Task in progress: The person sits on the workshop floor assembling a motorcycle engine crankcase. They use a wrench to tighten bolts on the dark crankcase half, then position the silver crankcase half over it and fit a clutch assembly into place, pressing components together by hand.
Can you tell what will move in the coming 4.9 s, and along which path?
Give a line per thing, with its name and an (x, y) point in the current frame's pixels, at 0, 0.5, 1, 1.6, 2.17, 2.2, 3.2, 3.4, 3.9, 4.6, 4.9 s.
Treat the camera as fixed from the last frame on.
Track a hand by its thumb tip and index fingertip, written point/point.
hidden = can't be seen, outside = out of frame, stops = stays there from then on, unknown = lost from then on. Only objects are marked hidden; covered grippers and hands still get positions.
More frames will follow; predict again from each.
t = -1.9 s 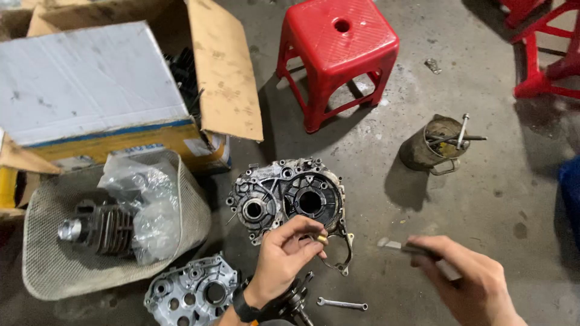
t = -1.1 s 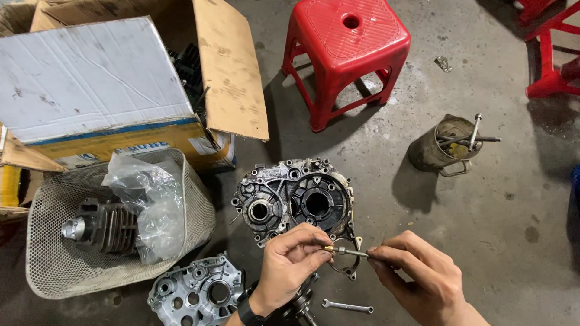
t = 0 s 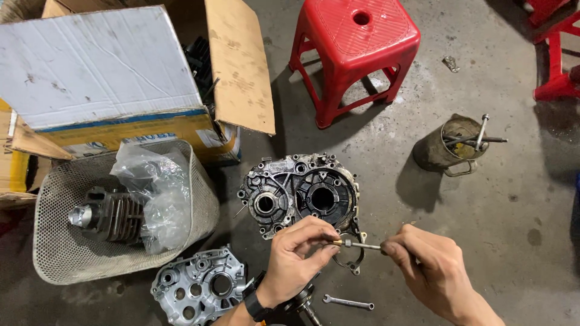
threaded steel insertion tool: (370, 246) (371, 244) (371, 245) (368, 244) (348, 167) (345, 164) (332, 154) (331, 153) hidden hidden hidden
left hand: (333, 248)/(335, 239) (331, 247)/(333, 238) (333, 248)/(334, 238) (343, 250)/(339, 234) (323, 181)/(324, 169) (320, 172)/(322, 162) (337, 164)/(335, 152) (333, 164)/(335, 158) (330, 163)/(331, 154) (320, 182)/(303, 133) (317, 179)/(304, 138)
right hand: (386, 246)/(392, 244) (378, 251)/(385, 241) (373, 255)/(382, 235) (372, 249)/(373, 236) (359, 178)/(358, 167) (354, 171)/(352, 161) (335, 164)/(344, 159) (338, 163)/(343, 155) (342, 163)/(344, 155) (340, 163)/(341, 156) (336, 155)/(348, 161)

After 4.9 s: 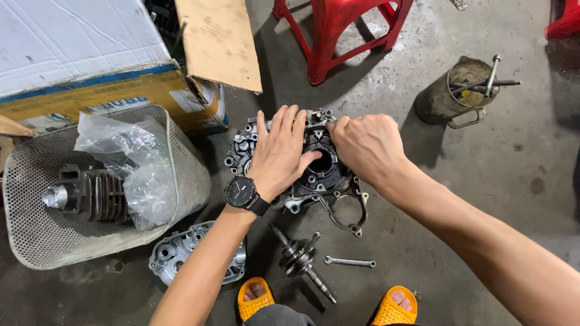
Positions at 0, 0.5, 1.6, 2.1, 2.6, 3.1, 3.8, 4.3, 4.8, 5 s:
dark crankcase half: (297, 161) (297, 161) (297, 161) (297, 161) (297, 161) (297, 161) (304, 182) (304, 194) (296, 185) (301, 184)
left hand: (318, 158)/(302, 111) (325, 177)/(300, 118) (330, 204)/(303, 124) (330, 201)/(303, 123) (334, 202)/(305, 122) (333, 204)/(305, 123) (232, 160)/(241, 162) (204, 237)/(242, 222) (228, 237)/(248, 220) (249, 233)/(240, 215)
right hand: (339, 130)/(353, 137) (334, 141)/(363, 148) (346, 142)/(350, 129) (351, 135)/(357, 131) (358, 135)/(357, 123) (342, 132)/(363, 138) (377, 222)/(377, 202) (393, 178)/(381, 158) (373, 150)/(362, 136) (374, 135)/(370, 113)

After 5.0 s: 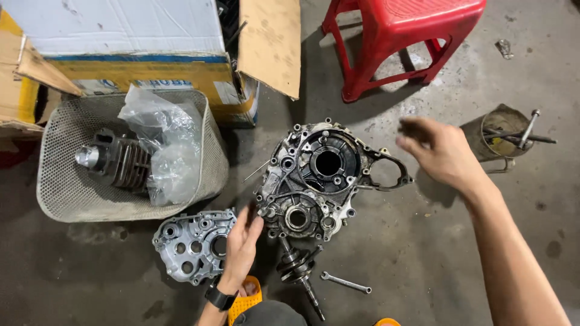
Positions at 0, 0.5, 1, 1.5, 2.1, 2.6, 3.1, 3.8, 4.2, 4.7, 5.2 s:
dark crankcase half: (315, 183) (318, 184) (319, 188) (317, 189) (317, 188) (317, 189) (337, 191) (324, 186) stops
silver combination wrench: (346, 283) (346, 283) (346, 283) (346, 283) (346, 283) (346, 283) (346, 283) (348, 276) (500, 225) (326, 145) (320, 136)
left hand: (258, 220)/(252, 202) (270, 212)/(270, 206) (271, 216)/(269, 209) (270, 216)/(269, 209) (271, 216)/(270, 209) (266, 223)/(268, 216) (302, 260)/(308, 247) (256, 213)/(249, 198) (302, 250)/(265, 171) stops
right hand: (396, 146)/(395, 125) (343, 138)/(338, 128) (336, 134)/(349, 131) (330, 134)/(340, 133) (341, 144)/(343, 131) (393, 161)/(389, 156) (371, 126)/(362, 117) (366, 290)/(364, 279) (532, 253)/(527, 252) (351, 138)/(353, 136) (333, 123)/(336, 123)

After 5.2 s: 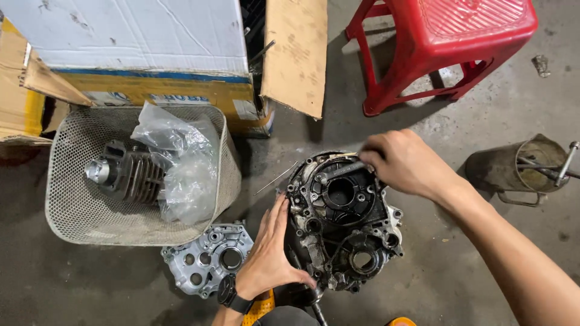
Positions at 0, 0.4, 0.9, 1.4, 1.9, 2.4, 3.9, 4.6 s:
silver combination wrench: (348, 169) (332, 207) (347, 170) (344, 160) (322, 211) (359, 174) (375, 192) (354, 168)
left hand: (317, 289)/(282, 197) (313, 282)/(281, 195) (315, 283)/(286, 196) (315, 281)/(286, 195) (314, 274)/(287, 193) stops
right hand: (363, 154)/(366, 153) (351, 230)/(358, 230) (371, 157)/(375, 156) (359, 142)/(361, 133) (322, 235)/(318, 251) (392, 169)/(393, 164) (408, 192)/(408, 189) (379, 158)/(378, 163)

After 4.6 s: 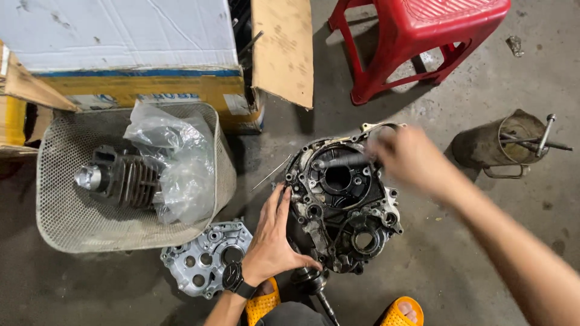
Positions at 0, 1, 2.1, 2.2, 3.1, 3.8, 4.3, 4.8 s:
silver combination wrench: (346, 160) (351, 162) (327, 225) (359, 221) (347, 161) (376, 175) (352, 153) (349, 148)
right hand: (369, 149)/(368, 154) (381, 150)/(382, 148) (361, 251)/(357, 248) (404, 215)/(397, 209) (380, 149)/(374, 153) (418, 171)/(411, 173) (384, 131)/(380, 140) (373, 120)/(383, 137)

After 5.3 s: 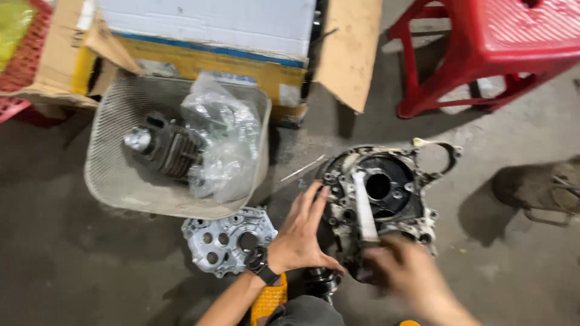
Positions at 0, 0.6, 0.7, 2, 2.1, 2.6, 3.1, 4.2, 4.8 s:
silver combination wrench: (364, 208) (371, 201) (364, 201) (392, 151) (392, 151) (390, 173) (360, 227) (388, 161) (394, 210)
right hand: (380, 247)/(377, 247) (390, 231)/(380, 240) (374, 229)/(366, 238) (420, 126)/(431, 141) (422, 127)/(432, 144) (418, 181)/(427, 193) (396, 263)/(390, 265) (424, 147)/(430, 159) (442, 236)/(431, 227)

